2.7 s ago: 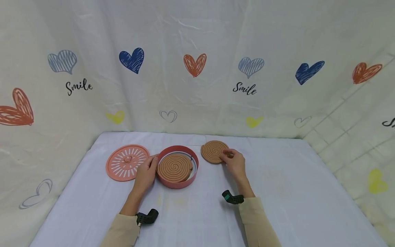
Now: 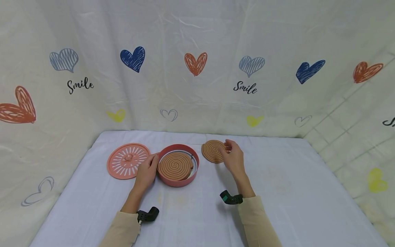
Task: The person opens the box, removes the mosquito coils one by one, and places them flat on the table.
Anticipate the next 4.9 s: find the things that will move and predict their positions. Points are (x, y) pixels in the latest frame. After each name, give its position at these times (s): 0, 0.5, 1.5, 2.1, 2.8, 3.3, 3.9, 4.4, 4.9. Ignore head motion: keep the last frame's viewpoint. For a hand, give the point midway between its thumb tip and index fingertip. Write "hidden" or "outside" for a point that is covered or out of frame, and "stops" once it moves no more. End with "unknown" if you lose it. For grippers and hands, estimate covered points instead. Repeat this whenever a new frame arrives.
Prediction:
right hand: (228, 144) (226, 143) (218, 143) (211, 145) (203, 149) (199, 151) (195, 152) (191, 155) (189, 157)

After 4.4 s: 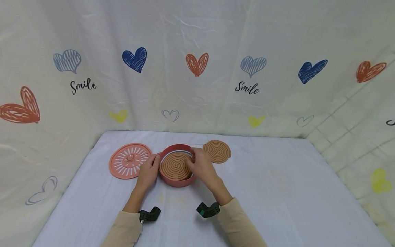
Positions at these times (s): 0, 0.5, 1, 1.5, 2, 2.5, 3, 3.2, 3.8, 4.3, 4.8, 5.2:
right hand: (192, 155) (190, 157) (189, 158) (188, 158) (189, 158) stops

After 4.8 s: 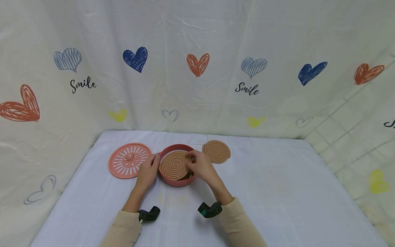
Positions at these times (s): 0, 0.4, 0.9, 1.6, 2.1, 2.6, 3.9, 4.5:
brown spiral mosquito coil: (176, 165) (176, 165) (175, 164) (175, 164) (176, 163) (178, 161) (195, 150) (204, 146)
right hand: (191, 160) (190, 160) (188, 161) (186, 163) (186, 161) (190, 159) (207, 148) (217, 145)

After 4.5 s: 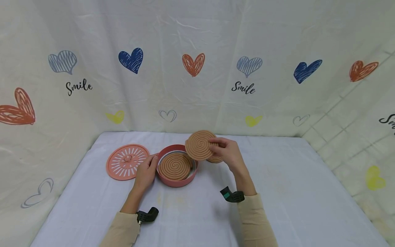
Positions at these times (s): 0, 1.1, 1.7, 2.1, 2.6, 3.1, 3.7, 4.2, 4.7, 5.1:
brown spiral mosquito coil: (201, 145) (220, 141) (228, 141) (232, 142) (237, 144) (242, 146) (244, 149) stops
right hand: (214, 144) (233, 141) (241, 142) (245, 142) (250, 144) (255, 147) (257, 149) stops

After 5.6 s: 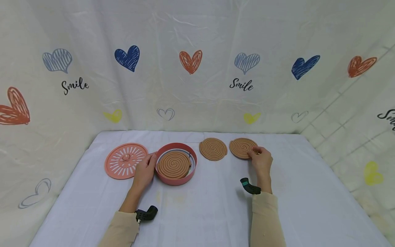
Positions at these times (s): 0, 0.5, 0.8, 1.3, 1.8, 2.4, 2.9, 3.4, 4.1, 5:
right hand: (257, 149) (258, 151) (258, 151) (259, 149) (260, 145) (259, 142) (258, 140) (256, 138) (252, 137) (247, 136)

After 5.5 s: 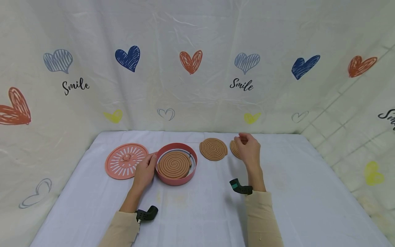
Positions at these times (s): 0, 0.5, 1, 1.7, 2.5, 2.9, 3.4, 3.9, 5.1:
right hand: (243, 136) (238, 136) (233, 136) (227, 137) (222, 139) (221, 139) (215, 141) (204, 145) (188, 156)

